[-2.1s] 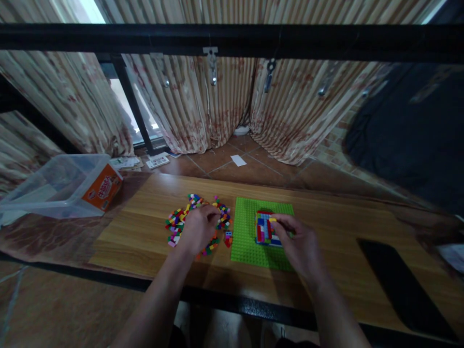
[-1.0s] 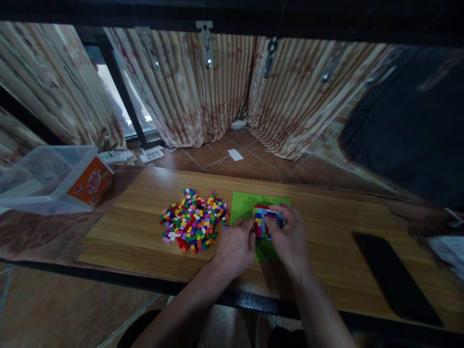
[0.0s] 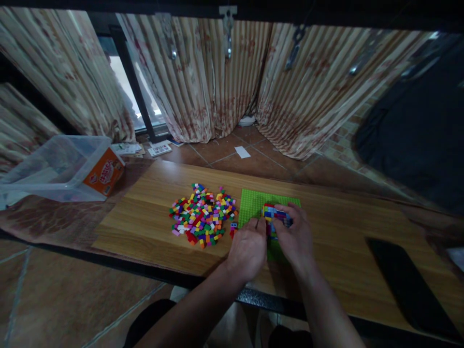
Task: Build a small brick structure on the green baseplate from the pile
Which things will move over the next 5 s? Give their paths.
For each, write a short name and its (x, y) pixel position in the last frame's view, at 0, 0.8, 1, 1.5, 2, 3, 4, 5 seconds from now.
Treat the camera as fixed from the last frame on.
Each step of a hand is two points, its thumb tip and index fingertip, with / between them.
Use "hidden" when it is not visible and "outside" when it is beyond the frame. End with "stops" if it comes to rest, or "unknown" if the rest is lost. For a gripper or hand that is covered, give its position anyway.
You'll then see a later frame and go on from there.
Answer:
left hand: (260, 236)/(266, 225) (260, 237)/(266, 225) (262, 237)/(266, 225) (204, 225)/(215, 223) (203, 227)/(207, 229) (261, 224)/(268, 225) (263, 222)/(268, 221) (260, 218)/(265, 219)

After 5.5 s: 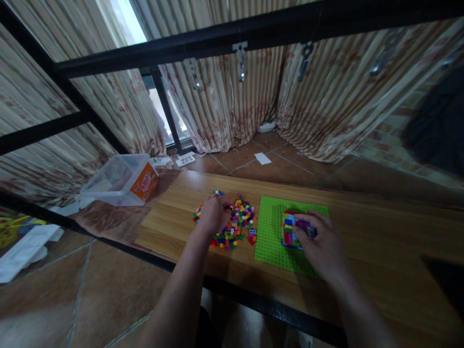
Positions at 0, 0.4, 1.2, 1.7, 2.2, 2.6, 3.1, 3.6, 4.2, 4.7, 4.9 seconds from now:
small black brick: hidden hidden (270, 219) (259, 218) (250, 217) (262, 222) (276, 228) (289, 234) stops
left hand: (226, 210)/(232, 207) (240, 208)/(242, 211) (274, 222)/(269, 220) (232, 201)/(229, 203) (255, 217)/(256, 214) (275, 224)/(276, 224) (281, 235)/(283, 239) (286, 232)/(289, 239) (286, 232)/(289, 238) (285, 232)/(290, 240) (269, 222)/(275, 228)
right hand: (295, 226)/(293, 219) (295, 226)/(293, 219) (272, 217)/(270, 218) (245, 227)/(243, 228) (259, 222)/(251, 215) (299, 226)/(293, 225) (292, 233)/(288, 232) (297, 232)/(294, 232) stops

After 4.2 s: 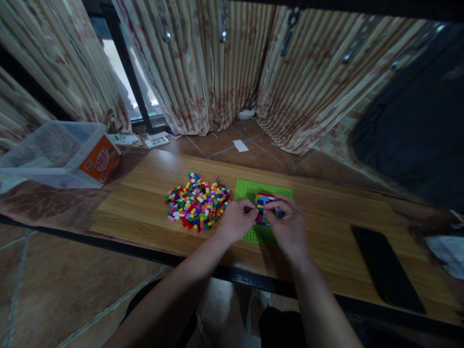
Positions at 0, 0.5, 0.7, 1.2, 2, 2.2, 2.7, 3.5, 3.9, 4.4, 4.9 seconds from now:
small black brick: hidden hidden hidden hidden hidden hidden (238, 198) (244, 202) (253, 205) (263, 208) (258, 215)
left hand: (257, 211)/(259, 216) (256, 212)/(260, 218) (243, 202)/(248, 208) (202, 191)/(209, 187) (204, 190)/(208, 193) (204, 190)/(207, 193) (238, 193)/(236, 190) (248, 196)/(244, 206) (201, 185)/(202, 193) (209, 192)/(209, 195) (254, 217)/(260, 223)
right hand: (267, 209)/(265, 209) (267, 209)/(264, 209) (266, 208)/(264, 210) (266, 207)/(263, 208) (266, 207)/(263, 209) (266, 208)/(263, 209) (256, 201)/(253, 198) (246, 201)/(246, 199) (266, 201)/(265, 197) (266, 208)/(263, 206) (262, 214)/(259, 213)

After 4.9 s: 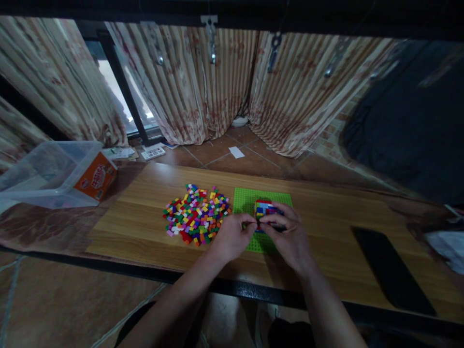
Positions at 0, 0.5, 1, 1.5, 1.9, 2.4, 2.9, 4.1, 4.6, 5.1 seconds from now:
small black brick: hidden hidden hidden hidden hidden hidden hidden (267, 215) (280, 217) (293, 226)
left hand: (255, 226)/(261, 231) (255, 224)/(260, 230) (256, 222)/(256, 233) (257, 222)/(258, 231) (217, 209)/(229, 208) (220, 214)/(229, 210) (219, 212)/(228, 210) (247, 219)/(250, 212) (209, 205)/(214, 203) (233, 208)/(239, 207)
right hand: (262, 222)/(260, 222) (268, 219)/(267, 219) (264, 219)/(264, 218) (263, 219)/(263, 222) (268, 214)/(265, 217) (267, 215)/(265, 216) (267, 215)/(265, 217) (267, 215)/(264, 208) (283, 219)/(282, 217) (295, 227)/(294, 224)

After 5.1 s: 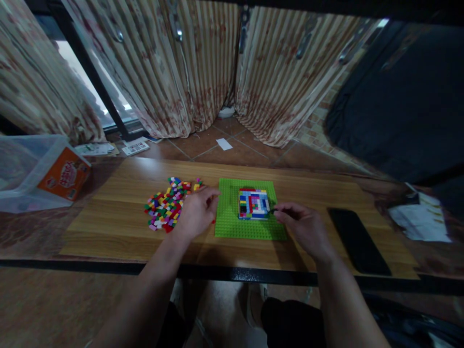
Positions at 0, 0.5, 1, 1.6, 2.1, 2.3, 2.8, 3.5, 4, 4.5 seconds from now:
light blue square brick: (212, 213) (212, 213) (212, 213) (212, 213) (212, 213) (212, 213) (212, 213) (211, 213) (222, 205) (262, 211)
left hand: (216, 199)/(222, 197) (232, 208)/(238, 206) (232, 209)/(239, 209) (233, 211)/(240, 210) (234, 212)/(241, 211) (235, 212)/(241, 212) (212, 203)/(220, 203) (203, 216)/(217, 215) (222, 207)/(228, 210) (263, 218)/(265, 217)
right hand: (274, 212)/(274, 209) (272, 214)/(272, 214) (270, 216)/(272, 221) (274, 211)/(274, 213) (267, 204)/(267, 210) (266, 205)/(266, 211) (269, 204)/(266, 212) (271, 199)/(267, 210) stops

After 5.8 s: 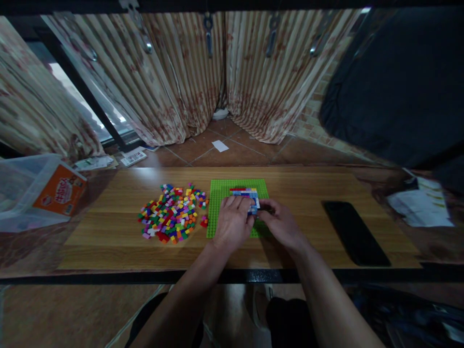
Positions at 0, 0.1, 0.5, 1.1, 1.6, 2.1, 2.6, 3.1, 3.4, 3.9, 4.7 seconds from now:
red brick: (204, 222) (204, 222) (204, 222) (203, 223) (202, 224) (201, 218) (229, 216) (238, 205) (240, 210) (246, 213) (249, 214)
left hand: (252, 216)/(254, 208) (252, 216)/(254, 207) (252, 215)/(255, 207) (209, 206)/(222, 194) (199, 229)/(208, 229) (200, 223)/(205, 225) (228, 219)/(230, 222) (239, 216)/(239, 214) (241, 215)/(242, 214) (247, 227)/(250, 216) (248, 231)/(252, 213)
right hand: (259, 212)/(254, 204) (259, 212)/(254, 204) (258, 213)/(253, 204) (250, 204)/(253, 203) (249, 205)/(252, 205) (250, 205)/(252, 204) (252, 202)/(252, 203) (244, 212)/(240, 210) (241, 213)/(239, 212) (250, 213)/(248, 213) (252, 209)/(254, 205)

